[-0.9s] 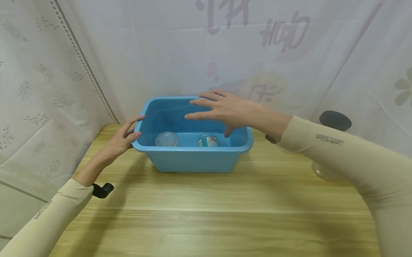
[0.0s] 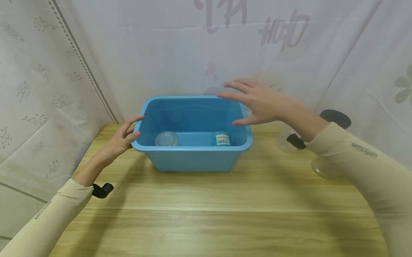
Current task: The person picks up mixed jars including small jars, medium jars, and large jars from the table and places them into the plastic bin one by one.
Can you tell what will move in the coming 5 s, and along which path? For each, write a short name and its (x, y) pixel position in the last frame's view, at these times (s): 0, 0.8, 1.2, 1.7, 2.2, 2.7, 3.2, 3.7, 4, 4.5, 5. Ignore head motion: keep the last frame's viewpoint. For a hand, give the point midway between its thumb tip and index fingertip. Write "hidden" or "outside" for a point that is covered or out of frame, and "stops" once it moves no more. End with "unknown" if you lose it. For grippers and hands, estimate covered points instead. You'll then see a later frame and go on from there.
clear jar with silver lid: (326, 167) (326, 167) (326, 167) (326, 167) (326, 167) (326, 167) (326, 167) (326, 167) (326, 167) (327, 157) (329, 156)
right hand: (233, 111) (257, 111) (271, 114) (291, 116) (312, 114) (340, 117) (360, 123) (359, 135) (357, 142) (353, 147) (352, 151)

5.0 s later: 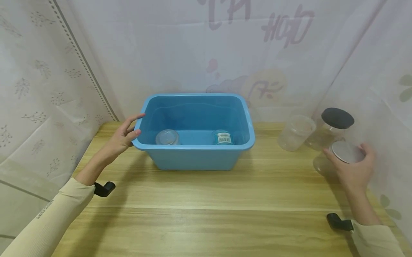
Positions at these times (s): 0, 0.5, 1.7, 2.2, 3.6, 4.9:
clear jar with silver lid: (337, 158) (339, 157) (344, 148) (339, 142) (335, 124) (309, 112)
right hand: (353, 148) (356, 147) (359, 136) (349, 131) (339, 114) (312, 105)

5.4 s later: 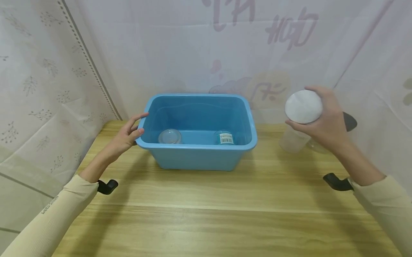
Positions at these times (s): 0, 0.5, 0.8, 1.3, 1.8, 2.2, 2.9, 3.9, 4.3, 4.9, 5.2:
clear jar with silver lid: (305, 110) (296, 105) (288, 102) (274, 102) (265, 101) (259, 101) (248, 101) (221, 110) (214, 113) (207, 114) (207, 114)
right hand: (305, 106) (297, 105) (286, 102) (272, 106) (265, 107) (259, 109) (251, 115) (226, 126) (215, 128) (207, 131) (208, 132)

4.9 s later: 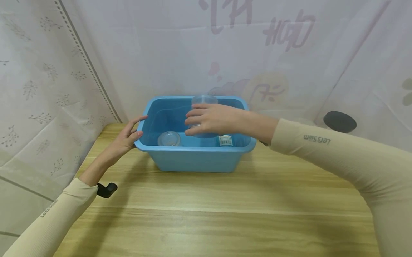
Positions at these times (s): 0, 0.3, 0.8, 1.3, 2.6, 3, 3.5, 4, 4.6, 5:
clear jar with silver lid: (205, 116) (205, 116) (201, 140) stops
right hand: (205, 132) (206, 133) (210, 137) (213, 137) (244, 113) (259, 105) (274, 102) (287, 103) (298, 107) (304, 106)

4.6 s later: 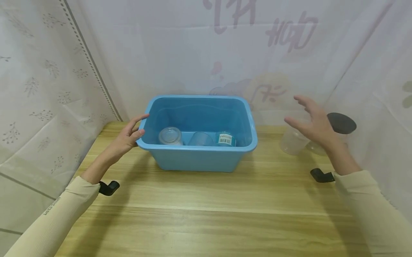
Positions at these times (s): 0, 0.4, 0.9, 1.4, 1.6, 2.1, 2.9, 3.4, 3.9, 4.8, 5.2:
right hand: (300, 107) (306, 106) (308, 112) (309, 117) (310, 118) (310, 120) (311, 122) (311, 125) (310, 127) (307, 126) (308, 123)

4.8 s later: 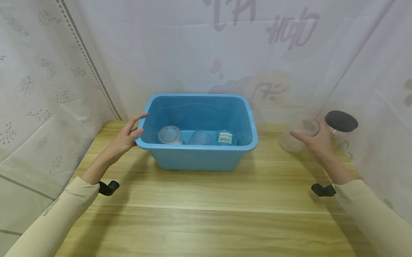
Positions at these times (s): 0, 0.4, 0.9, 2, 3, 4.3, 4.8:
frosted plastic jar with translucent lid: (299, 135) (300, 131) (303, 126) (296, 118) (289, 104) (266, 90) (253, 92)
right hand: (308, 125) (309, 122) (309, 119) (303, 114) (293, 101) (269, 88) (257, 94)

